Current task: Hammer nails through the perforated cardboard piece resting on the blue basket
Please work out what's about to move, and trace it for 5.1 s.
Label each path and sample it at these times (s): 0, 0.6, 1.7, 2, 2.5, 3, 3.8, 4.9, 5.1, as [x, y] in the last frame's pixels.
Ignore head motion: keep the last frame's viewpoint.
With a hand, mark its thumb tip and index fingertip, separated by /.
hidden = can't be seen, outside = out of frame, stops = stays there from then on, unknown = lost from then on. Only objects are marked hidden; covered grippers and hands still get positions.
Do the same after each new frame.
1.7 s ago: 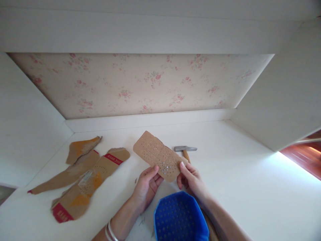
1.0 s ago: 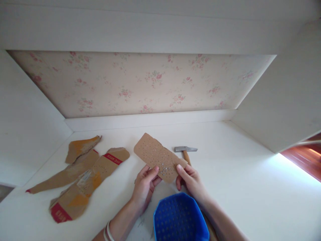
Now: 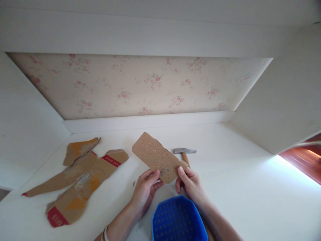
perforated cardboard piece: [157, 157] [157, 157] [163, 156] [154, 161] [158, 167] [163, 171] [164, 171] [162, 168] [162, 168]
bunch of metal nails: [164, 172] [163, 172] [165, 163] [166, 161] [167, 167] [168, 172] [168, 173] [163, 166] [163, 166]
right hand: [179, 166]/[174, 174] [177, 169]/[175, 178] [172, 172]/[167, 174] [172, 178]/[162, 166] [172, 173]/[170, 167] [171, 173]/[168, 176] [174, 174]/[170, 175] [172, 175]/[169, 173] [171, 175]/[167, 176]

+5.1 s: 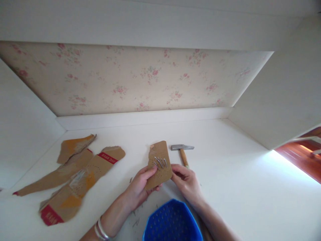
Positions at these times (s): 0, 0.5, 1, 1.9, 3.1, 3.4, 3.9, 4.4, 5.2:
perforated cardboard piece: [159, 165] [155, 161] [149, 158] [151, 158] [155, 161] [155, 163] [153, 159] stops
bunch of metal nails: [160, 162] [154, 158] [148, 154] [150, 156] [161, 164] [161, 164] [153, 156] stops
left hand: [158, 167]/[160, 167] [153, 162]/[153, 163] [148, 161]/[149, 162] [150, 161]/[151, 161] [158, 166]/[161, 162] [158, 166]/[162, 162] [153, 162]/[156, 160] [156, 163]/[159, 165] [154, 163]/[156, 162]
right hand: [168, 172]/[164, 172] [167, 173]/[164, 176] [167, 173]/[162, 174] [163, 176]/[155, 173] [166, 168]/[162, 167] [165, 168]/[161, 168] [170, 166]/[165, 166] [165, 170]/[160, 168] [165, 168]/[161, 170]

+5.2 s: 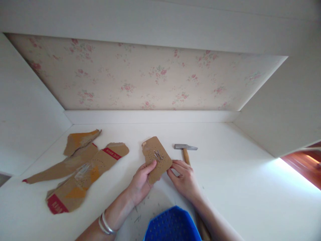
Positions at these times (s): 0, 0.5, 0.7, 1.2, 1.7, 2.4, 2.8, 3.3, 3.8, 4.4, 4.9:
perforated cardboard piece: [156, 159] [155, 157] [155, 158] [144, 151] [146, 153] [152, 155] [158, 159] [159, 161] [157, 158] [161, 158] [162, 160]
bunch of metal nails: [158, 156] [156, 155] [154, 155] [163, 163] [163, 165] [166, 168] hidden hidden hidden hidden hidden
left hand: [158, 161]/[160, 161] [156, 160]/[157, 159] [154, 159]/[156, 158] [146, 155]/[147, 152] [147, 156]/[149, 152] [155, 158]/[157, 157] [163, 166]/[166, 163] [164, 166]/[167, 163] [160, 161]/[163, 160] [161, 161]/[163, 170] [160, 162]/[163, 170]
right hand: [169, 168]/[164, 169] [170, 167]/[165, 168] [170, 167]/[165, 168] [168, 169]/[164, 172] [165, 169]/[163, 161] [170, 164]/[168, 164] [169, 169]/[167, 167] [168, 168]/[164, 169] [172, 167]/[167, 165] [168, 171]/[163, 170] [168, 170]/[168, 177]

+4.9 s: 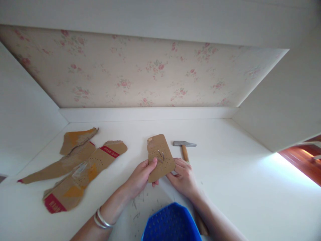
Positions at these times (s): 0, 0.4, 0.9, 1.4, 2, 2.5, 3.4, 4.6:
perforated cardboard piece: [160, 157] [160, 156] [161, 157] [158, 155] [150, 151] [151, 151] [153, 154] [159, 157]
bunch of metal nails: hidden hidden hidden hidden [161, 164] [164, 164] [168, 166] hidden
left hand: [158, 159]/[162, 167] [158, 159]/[162, 165] [160, 161]/[164, 168] [158, 161]/[162, 159] [150, 154]/[151, 152] [151, 154]/[153, 152] [156, 157]/[158, 155] [161, 164]/[164, 160]
right hand: [167, 167]/[166, 174] [167, 167]/[166, 173] [169, 169]/[169, 176] [166, 168]/[168, 177] [168, 165]/[163, 163] [165, 167]/[158, 162] [174, 160]/[169, 157] [166, 163]/[163, 161]

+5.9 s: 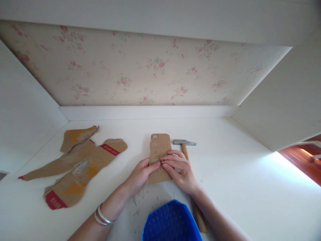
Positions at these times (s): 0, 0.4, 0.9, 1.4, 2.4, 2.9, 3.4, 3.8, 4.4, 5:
perforated cardboard piece: [160, 157] [160, 158] [157, 153] [161, 156] [148, 144] [146, 143] [145, 142] [139, 140] [149, 164] [166, 207]
left hand: [162, 163]/[164, 160] [162, 162]/[164, 160] [158, 159]/[160, 157] [159, 159]/[163, 158] [150, 152]/[152, 151] [150, 153]/[151, 150] [148, 151]/[151, 149] [147, 150]/[150, 149] unknown
right hand: [165, 165]/[160, 165] [163, 164]/[160, 165] [172, 160]/[168, 161] [168, 167]/[161, 172] [164, 165]/[160, 166] [163, 166]/[159, 166] [163, 165]/[159, 162] [164, 162]/[160, 160] [176, 155]/[171, 157] [184, 159]/[180, 160]

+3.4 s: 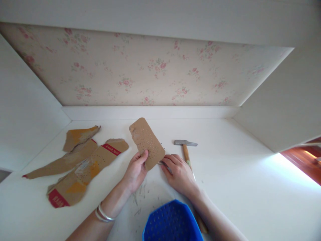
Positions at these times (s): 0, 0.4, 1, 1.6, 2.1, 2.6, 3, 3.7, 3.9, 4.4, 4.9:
perforated cardboard piece: [146, 142] [140, 140] [150, 164] [167, 207] [163, 205] stops
single metal nail: hidden hidden [148, 156] [148, 156] [148, 156] [141, 161] [142, 163] [142, 163] [142, 163] [142, 161] [142, 160]
right hand: [164, 165]/[160, 162] [165, 163]/[161, 161] [177, 155]/[172, 158] [185, 159]/[181, 160] [193, 159]/[189, 161] [190, 159]/[187, 160] stops

